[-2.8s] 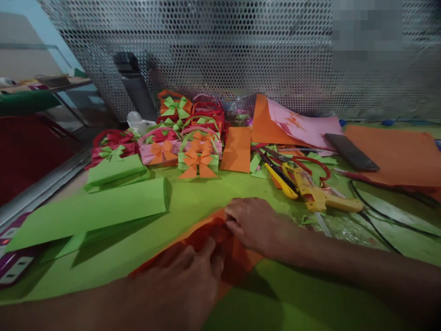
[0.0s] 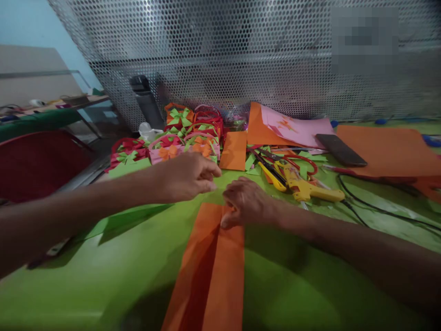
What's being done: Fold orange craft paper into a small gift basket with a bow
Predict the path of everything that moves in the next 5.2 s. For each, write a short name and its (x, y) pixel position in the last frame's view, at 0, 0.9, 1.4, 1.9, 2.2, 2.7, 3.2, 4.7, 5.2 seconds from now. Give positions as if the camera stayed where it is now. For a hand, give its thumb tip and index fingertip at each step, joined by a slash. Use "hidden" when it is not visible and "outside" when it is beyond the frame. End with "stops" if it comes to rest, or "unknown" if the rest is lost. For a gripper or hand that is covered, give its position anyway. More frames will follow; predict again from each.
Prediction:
creased orange craft paper sheet: (210, 271) (204, 269) (202, 267) (220, 266) (223, 265) (224, 270) (227, 275) (223, 273) (224, 273)
right hand: (221, 225)/(229, 206) (217, 287)/(226, 292) (203, 283)/(237, 277) (227, 212)/(244, 242) (225, 210)/(245, 244) (226, 217)/(242, 234) (224, 232)/(232, 225) (221, 217)/(228, 215) (225, 216)/(231, 216)

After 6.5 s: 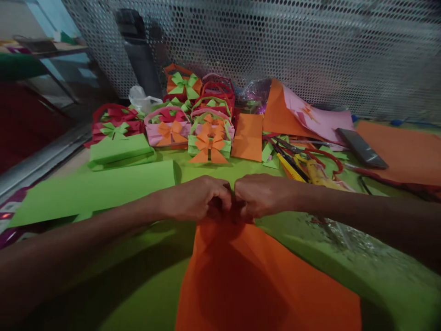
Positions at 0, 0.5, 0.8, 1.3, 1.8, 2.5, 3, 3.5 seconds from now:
left hand: (220, 213)/(229, 216) (222, 218)/(230, 225) (218, 218)/(237, 229) (217, 213)/(227, 224) (211, 223)/(205, 236) (211, 220)/(202, 234) (213, 219)/(213, 228) (203, 220)/(205, 234)
right hand: (242, 221)/(246, 216) (245, 225)/(252, 216) (240, 221)/(253, 214) (240, 213)/(250, 212) (236, 211)/(249, 210) (232, 215)/(241, 209) (234, 209)/(245, 210) (236, 214)/(245, 211)

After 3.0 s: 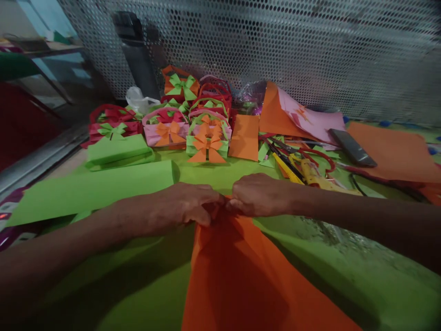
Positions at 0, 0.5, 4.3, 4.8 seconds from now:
creased orange craft paper sheet: (241, 279) (244, 279) (254, 272) (254, 264)
left hand: (211, 216)/(211, 225) (201, 218)/(204, 231) unknown
right hand: (231, 207)/(242, 208) (233, 211)/(242, 208) (224, 218)/(229, 199) (239, 200)/(240, 189)

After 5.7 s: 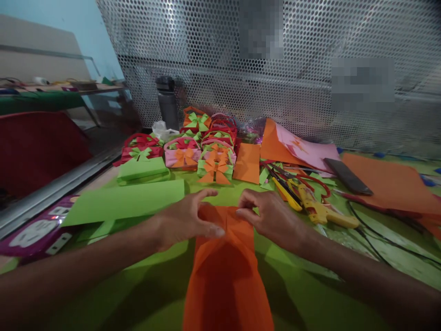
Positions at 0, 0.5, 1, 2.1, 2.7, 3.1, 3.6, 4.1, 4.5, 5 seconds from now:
creased orange craft paper sheet: (226, 274) (233, 262) (234, 257) (237, 256) (233, 259) (239, 263) (234, 265) (230, 264) (229, 265) (221, 265)
left hand: (227, 231)/(217, 192) (219, 226)/(218, 195) (221, 216)/(214, 188) (224, 217)/(234, 202) (223, 218)/(232, 213) (223, 221)/(225, 213) (225, 223)/(221, 219) (225, 223)/(226, 220) (221, 224)/(219, 228) (216, 227)/(217, 230)
right hand: (241, 209)/(243, 212) (233, 209)/(239, 181) (233, 219)/(227, 214) (235, 216)/(225, 216) (240, 220)/(229, 217) (247, 222)/(231, 219) (251, 228)/(236, 224) (243, 226)/(237, 226) (250, 229)/(238, 233) (255, 244)/(232, 234)

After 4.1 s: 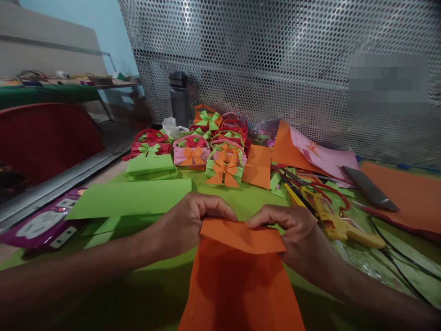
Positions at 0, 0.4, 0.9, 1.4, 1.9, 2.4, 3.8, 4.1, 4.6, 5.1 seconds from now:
creased orange craft paper sheet: (241, 280) (239, 281) (230, 280) (241, 292) (238, 300) (240, 296) (246, 301) (246, 301) (254, 293) (256, 301)
left hand: (236, 232)/(237, 228) (231, 232)/(229, 236) (225, 234)/(226, 238) (222, 229)/(235, 233) (214, 233)/(236, 234) (231, 242)/(244, 231) (213, 248)/(231, 246) (214, 250)/(230, 246) (218, 244)/(238, 233) (230, 244)/(240, 247)
right hand: (255, 237)/(249, 237) (263, 241)/(250, 244) (269, 258)/(242, 245) (249, 223)/(261, 236) (250, 228)/(264, 238) (254, 227)/(257, 240) (245, 240)/(252, 252) (244, 241)/(251, 251) (241, 233)/(252, 245) (241, 236)/(252, 247)

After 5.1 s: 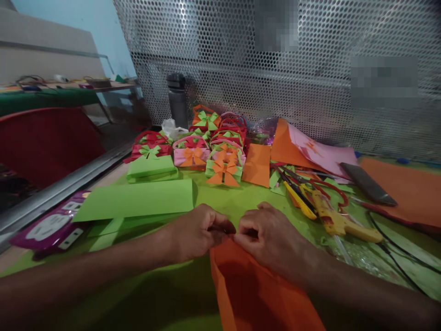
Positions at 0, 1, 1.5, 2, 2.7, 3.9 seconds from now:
left hand: (230, 242)/(241, 244) (223, 242)/(223, 246) (213, 242)/(221, 244) (228, 240)/(233, 250) (228, 235)/(225, 243) (229, 240)/(226, 245)
right hand: (241, 233)/(252, 244) (247, 234)/(262, 245) (246, 233)/(262, 244) (245, 235)/(256, 251) (250, 232)/(260, 244) (257, 239)/(265, 249)

